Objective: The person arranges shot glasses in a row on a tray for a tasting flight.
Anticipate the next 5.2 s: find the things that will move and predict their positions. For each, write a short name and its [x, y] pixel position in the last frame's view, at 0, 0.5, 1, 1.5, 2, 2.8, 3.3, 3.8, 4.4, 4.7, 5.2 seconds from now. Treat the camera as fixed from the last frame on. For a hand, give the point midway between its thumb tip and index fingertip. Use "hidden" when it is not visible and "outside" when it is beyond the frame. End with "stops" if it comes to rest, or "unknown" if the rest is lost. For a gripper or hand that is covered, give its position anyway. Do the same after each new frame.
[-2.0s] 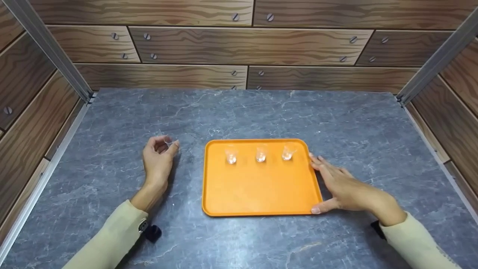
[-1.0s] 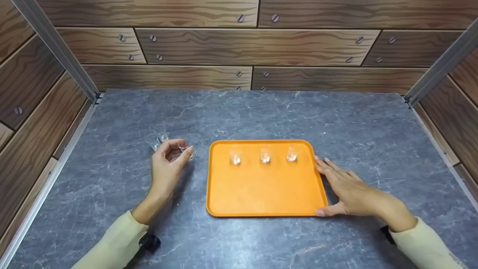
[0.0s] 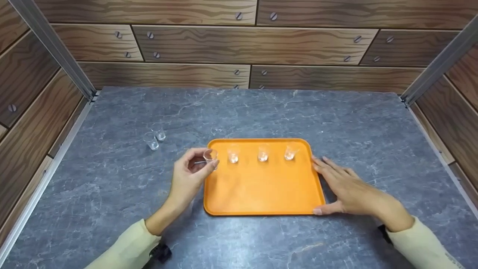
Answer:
clear shot glass: [211, 158] [232, 162] [245, 166] [263, 169] [276, 170] [292, 173] [295, 172] [294, 175] stops
left hand: [222, 160] [243, 164] [256, 168] [272, 171] [287, 172] [300, 176] [304, 176] [301, 176] [291, 174] [288, 177] [271, 175]

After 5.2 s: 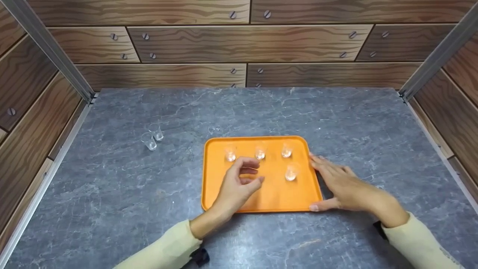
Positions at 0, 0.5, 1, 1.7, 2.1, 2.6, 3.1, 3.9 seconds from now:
left hand: [268, 173] [228, 165] [182, 156] [156, 150] [157, 140] [156, 140] [160, 141] [160, 143]

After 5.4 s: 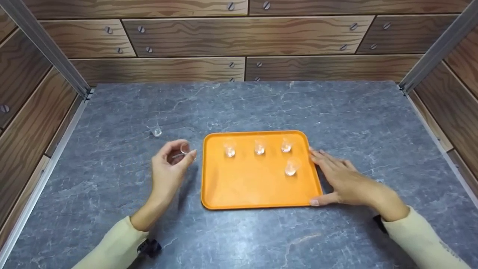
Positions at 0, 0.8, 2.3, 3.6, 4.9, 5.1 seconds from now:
clear shot glass: [186, 151] [228, 161] [260, 164] [264, 167] stops
left hand: [200, 152] [239, 163] [271, 167] [274, 169] [225, 155] [211, 151]

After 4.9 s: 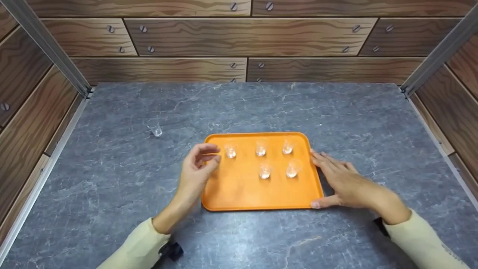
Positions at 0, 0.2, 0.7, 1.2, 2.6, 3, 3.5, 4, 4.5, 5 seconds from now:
clear shot glass: [156, 129] [156, 129] [156, 129] [156, 129] [157, 131] [158, 132] [177, 141] [203, 152] [221, 162] [231, 167]
left hand: [226, 156] [212, 152] [171, 141] [156, 131] [169, 130] [169, 130] [190, 139] [215, 154] [233, 164] [242, 169]

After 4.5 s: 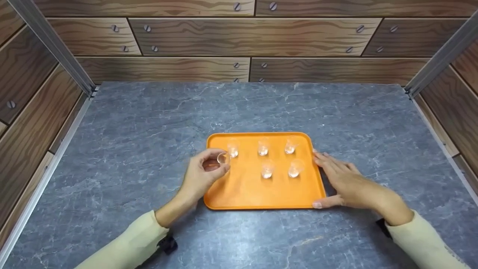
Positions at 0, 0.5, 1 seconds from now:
clear shot glass: [223, 161] [233, 166] [236, 170]
left hand: [235, 163] [244, 168] [247, 172]

